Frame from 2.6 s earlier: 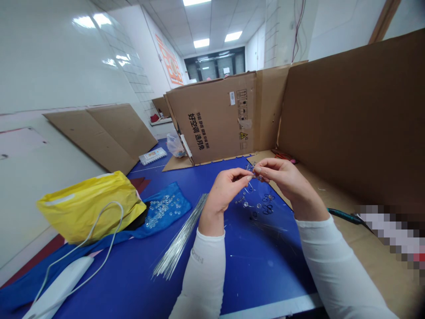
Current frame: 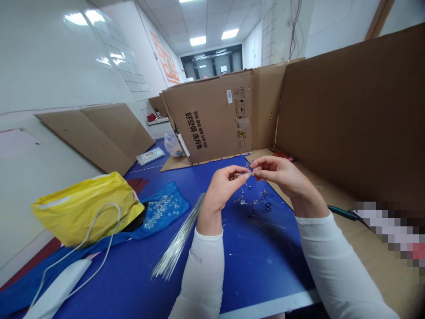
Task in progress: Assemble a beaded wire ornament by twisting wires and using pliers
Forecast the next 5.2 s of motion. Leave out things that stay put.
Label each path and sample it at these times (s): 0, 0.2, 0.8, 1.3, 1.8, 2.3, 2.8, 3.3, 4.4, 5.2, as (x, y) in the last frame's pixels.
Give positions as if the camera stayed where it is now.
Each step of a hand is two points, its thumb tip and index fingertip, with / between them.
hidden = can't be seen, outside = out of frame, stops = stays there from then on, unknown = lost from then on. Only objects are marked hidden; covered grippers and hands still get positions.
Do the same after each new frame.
left hand: (251, 176)/(251, 172) (250, 175)/(251, 172) (248, 174)/(246, 171) (245, 172)/(243, 169) (244, 172)/(242, 169) (245, 171)/(242, 169) (245, 171)/(242, 169) (245, 171)/(243, 170) (247, 174)/(246, 172) (248, 174)/(250, 173)
right hand: (251, 175)/(252, 169) (252, 177)/(251, 170) (253, 173)/(250, 168) (253, 173)/(251, 169) (252, 179)/(250, 170) (253, 178)/(250, 170) (252, 177)/(250, 170) (253, 177)/(251, 172) (249, 175)/(249, 175) (252, 172)/(258, 175)

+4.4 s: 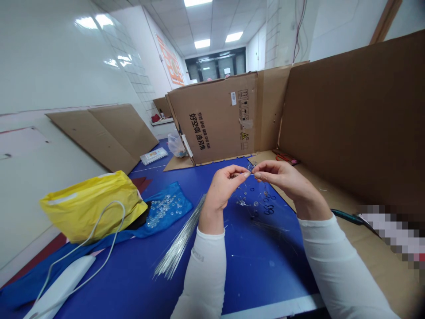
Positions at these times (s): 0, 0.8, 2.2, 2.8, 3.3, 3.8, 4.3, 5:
beaded wire ornament: (253, 186) (257, 187) (258, 197) (260, 199) stops
green-handled pliers: (341, 214) (341, 214) hidden (306, 198) (300, 197) (299, 198) (297, 201) (294, 198)
left hand: (251, 175)/(249, 173) (251, 175)/(253, 174) (253, 176)/(253, 178) (259, 180)/(258, 184) (258, 180)/(258, 185) (257, 180)/(260, 185) (265, 178)/(259, 186) (262, 178)/(255, 185)
right hand: (253, 176)/(253, 176) (256, 173)/(262, 176) unknown

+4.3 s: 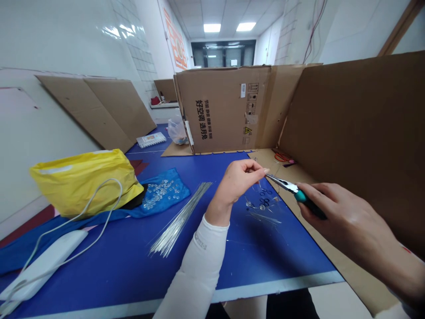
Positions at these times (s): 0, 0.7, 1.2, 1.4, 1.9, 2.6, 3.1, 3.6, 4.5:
beaded wire ornament: (263, 190) (265, 188) (265, 186) (263, 185) (268, 187) (273, 188) (273, 186) (267, 182) (270, 180)
green-handled pliers: (297, 193) (295, 190) (297, 191) (315, 184) (307, 199) (360, 203) stops
left hand: (272, 169)/(263, 177) (270, 168)/(261, 175) (268, 163)/(260, 171) (264, 162)/(259, 169) (274, 166)/(265, 173) (279, 170)/(271, 175) (275, 172)/(271, 174) (268, 169)/(268, 169) (271, 169)/(267, 169)
right hand: (301, 201)/(296, 188) (297, 200)/(295, 184) (298, 200)/(296, 183) (311, 194)/(311, 178) (302, 200)/(305, 198) (280, 161)/(277, 172) (276, 159)/(274, 167) (272, 156)/(268, 161) (277, 157)/(275, 165)

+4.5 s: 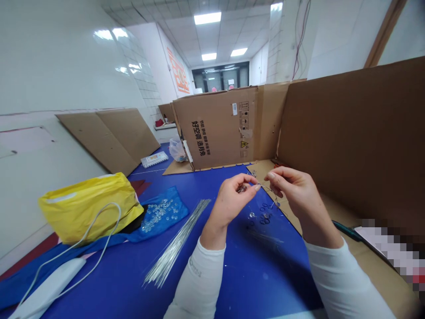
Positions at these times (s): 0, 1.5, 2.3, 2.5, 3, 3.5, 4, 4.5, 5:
beaded wire ornament: (262, 198) (264, 204) (261, 206) (261, 210) (260, 209) (257, 204) stops
green-handled pliers: (345, 229) (345, 229) (345, 229) (345, 229) (309, 226) (297, 229) hidden hidden hidden
left hand: (261, 186)/(258, 186) (262, 191)/(264, 190) (262, 188)/(260, 190) (263, 188)/(261, 190) (259, 185)/(259, 188) (254, 181)/(255, 185) (254, 180)/(253, 182) (257, 181)/(255, 182) (258, 183)/(256, 183)
right hand: (266, 174)/(265, 182) (263, 177)/(269, 189) (282, 174)/(270, 183) (301, 206)/(304, 202) (317, 230)/(317, 218) unknown

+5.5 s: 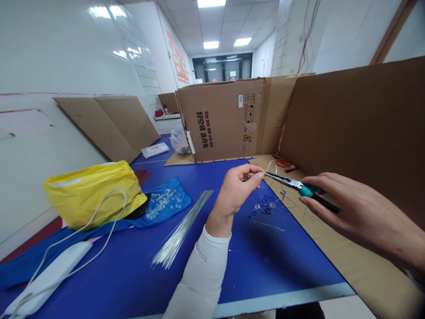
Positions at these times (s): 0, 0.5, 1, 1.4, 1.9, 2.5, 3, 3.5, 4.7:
beaded wire ornament: (268, 190) (268, 190) (264, 191) (264, 193) (267, 199) (267, 201) (268, 202) (267, 201) (266, 192)
green-handled pliers: (303, 190) (306, 192) (300, 193) (299, 195) (315, 192) (302, 194) (306, 194) (305, 193) (311, 210)
left hand: (267, 174)/(265, 174) (267, 174)/(265, 174) (264, 174)/(262, 175) (264, 175)/(263, 175) (268, 177)/(265, 178) (273, 181)/(268, 182) (276, 183)/(268, 184) (277, 182)/(267, 184) (267, 171)/(263, 175)
right hand: (301, 199)/(298, 185) (302, 200)/(300, 188) (298, 200)/(298, 189) (299, 205)/(300, 192) (320, 202)/(315, 190) (308, 205)/(301, 190) (308, 205)/(303, 189) (306, 203)/(302, 189) (308, 215)/(310, 212)

